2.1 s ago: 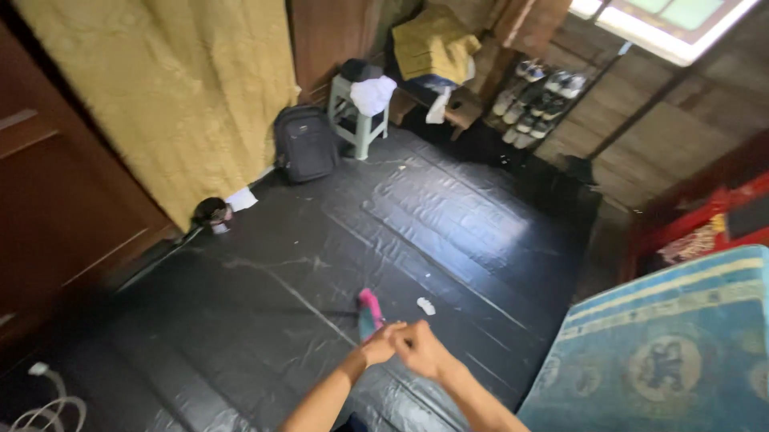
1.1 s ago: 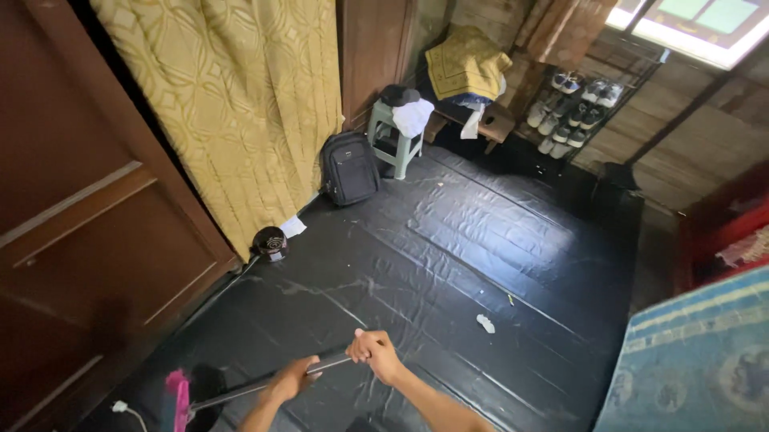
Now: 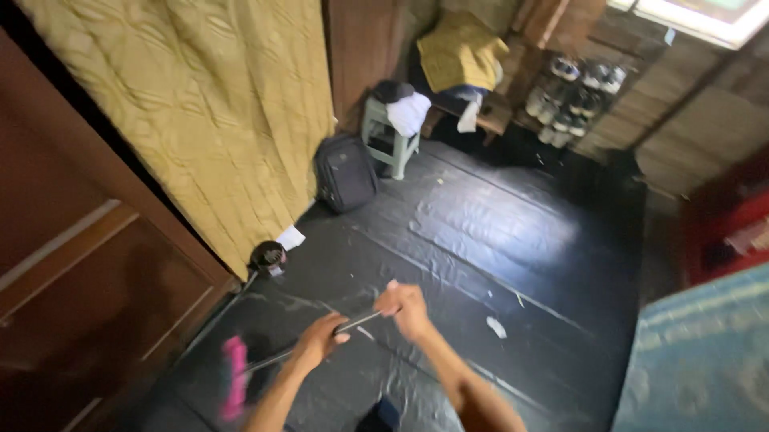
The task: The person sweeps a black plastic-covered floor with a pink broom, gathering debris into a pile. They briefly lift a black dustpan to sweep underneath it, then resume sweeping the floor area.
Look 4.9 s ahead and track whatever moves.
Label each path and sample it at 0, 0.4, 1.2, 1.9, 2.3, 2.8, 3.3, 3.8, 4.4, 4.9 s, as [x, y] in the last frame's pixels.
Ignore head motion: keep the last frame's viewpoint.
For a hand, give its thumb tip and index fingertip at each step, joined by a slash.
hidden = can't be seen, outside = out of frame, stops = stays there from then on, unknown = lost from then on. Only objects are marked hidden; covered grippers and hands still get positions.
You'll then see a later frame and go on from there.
pink broom with grey handle: [264, 364] [322, 328] [292, 242] [394, 218] [296, 206] [305, 241] [449, 263] [442, 397] [446, 413] outside
left hand: [352, 334]/[349, 332] [389, 332]/[393, 317] [360, 261]/[367, 256] [383, 253]/[376, 259] [349, 255]/[353, 253] [359, 267]/[353, 268] [436, 308]/[454, 307] [439, 302]/[440, 309] [425, 300]/[426, 305] [436, 342]/[434, 348]
right hand: [393, 282]/[389, 312] [401, 293]/[412, 317] [386, 206]/[379, 230] [320, 227]/[322, 238] [342, 196]/[347, 226] [366, 229]/[366, 255] [447, 319]/[440, 339] outside outside outside

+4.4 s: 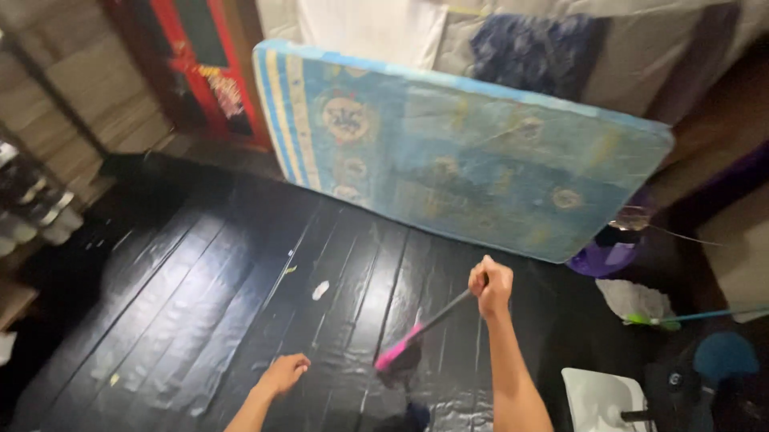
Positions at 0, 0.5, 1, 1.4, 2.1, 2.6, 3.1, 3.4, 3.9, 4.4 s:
pink broom with grey handle: [425, 326] [441, 343] [460, 333] [532, 295] [363, 318] [507, 297] [365, 304] [408, 289] [410, 271] [326, 208]
left hand: [307, 367]/[312, 365] [351, 348]/[356, 351] [455, 311]/[454, 297] [526, 312]/[520, 306] [434, 358]/[432, 349] [518, 310]/[495, 312] [419, 348]/[418, 343] [481, 296]/[484, 287] [460, 287]/[460, 287] [393, 243]/[389, 241]
right hand: [486, 258]/[484, 286] [501, 286]/[496, 310] [504, 267]/[498, 290] [566, 254]/[565, 284] [483, 335]/[486, 358] [534, 263]/[536, 286] [457, 339]/[465, 361] [537, 250]/[538, 278] [486, 233]/[490, 255] [418, 208]/[412, 220]

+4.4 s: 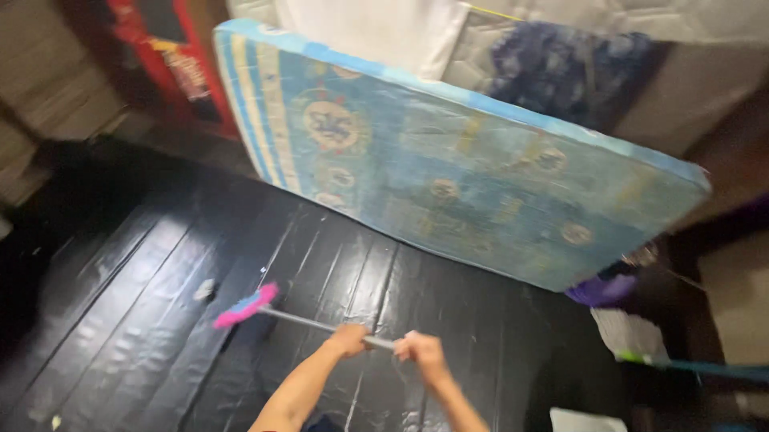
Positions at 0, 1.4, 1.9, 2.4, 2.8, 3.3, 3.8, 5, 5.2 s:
pink broom with grey handle: [286, 317] [342, 306] [466, 364] [368, 318] [574, 341] [485, 318] [344, 274] [314, 182] [359, 161]
left hand: [374, 349]/[368, 342] [451, 331]/[450, 328] [535, 354]/[516, 347] [426, 353]/[422, 340] [550, 355]/[537, 350] [535, 343]/[519, 339] [401, 309]/[398, 307] [382, 216]/[384, 210] [435, 174]/[425, 172]
right hand: [409, 341]/[400, 356] [508, 296]/[508, 317] [574, 319]/[563, 341] [465, 335]/[466, 358] [650, 317]/[635, 348] [594, 302]/[588, 334] [439, 289]/[443, 311] [416, 180]/[410, 197] [467, 124]/[469, 145]

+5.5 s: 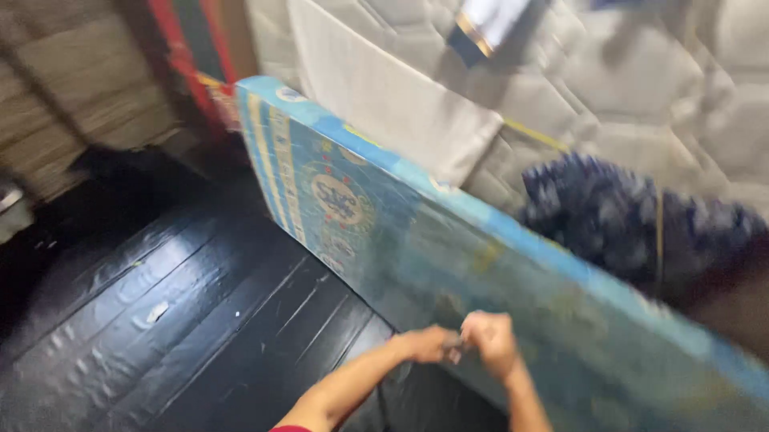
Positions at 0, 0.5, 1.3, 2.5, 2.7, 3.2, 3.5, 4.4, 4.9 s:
pink broom with grey handle: [454, 342] [354, 324] [328, 294] [313, 265] [389, 226] [307, 245] [389, 228] [175, 411] outside
left hand: [456, 360]/[458, 355] [404, 345]/[398, 340] [399, 292]/[395, 289] [392, 237]/[380, 243] [400, 238]/[390, 241] [366, 248]/[364, 249] [398, 235]/[383, 244] [264, 313]/[253, 323] outside
right hand: [471, 323]/[466, 342] [421, 335]/[424, 354] [422, 268]/[420, 286] [387, 187]/[405, 207] [392, 190]/[404, 210] [394, 220]/[407, 232] [388, 194]/[403, 213] [245, 269]/[274, 284] outside

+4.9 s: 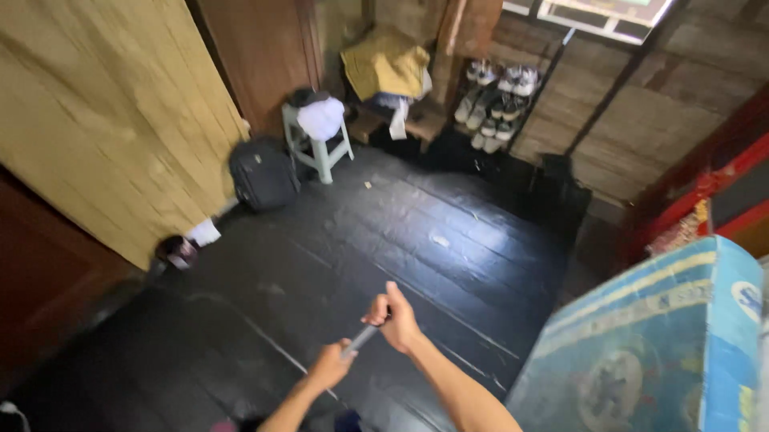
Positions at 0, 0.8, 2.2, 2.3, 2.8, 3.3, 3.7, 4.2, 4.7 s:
pink broom with grey handle: [358, 341] [410, 258] [352, 260] [309, 287] [234, 336] [358, 260] [280, 262] [159, 298] [286, 224]
left hand: [355, 353]/[354, 352] [441, 293]/[450, 284] [415, 285]/[413, 270] [391, 280]/[391, 268] [305, 319]/[307, 317] [363, 295]/[369, 290] [317, 301]/[323, 299] [253, 280]/[253, 279] [321, 262]/[323, 242]
right hand: [391, 283]/[385, 316] [423, 274]/[444, 296] [408, 239]/[429, 268] [424, 214]/[420, 247] [339, 263]/[339, 287] [333, 276]/[331, 285] [275, 234]/[289, 265] [268, 204]/[272, 230] [272, 215]/[288, 230]

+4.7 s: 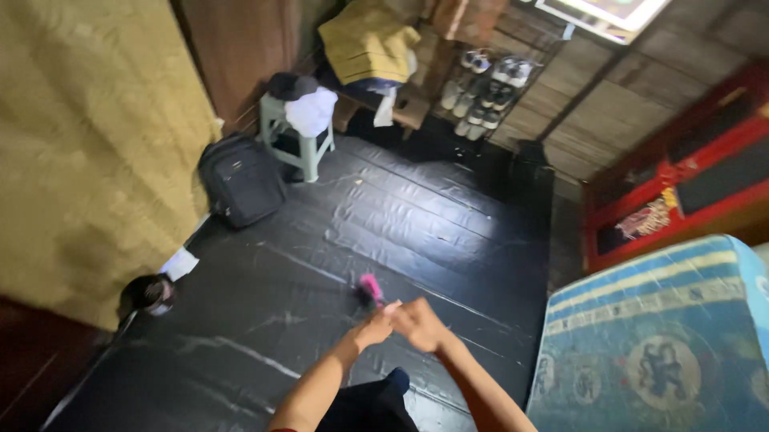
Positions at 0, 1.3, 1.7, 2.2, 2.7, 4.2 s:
pink broom with grey handle: [374, 292] [347, 240] [343, 219] [232, 223] [250, 213] [324, 174]
left hand: [399, 321]/[402, 297] [361, 277]/[368, 267] [382, 249]/[379, 247] [293, 236]/[300, 229] [299, 250]/[301, 247] [349, 228]/[357, 224]
right hand: [387, 310]/[407, 328] [337, 243]/[358, 262] [371, 193]/[373, 224] [327, 199]/[317, 216] [301, 210]/[301, 232] [267, 176]/[278, 207]

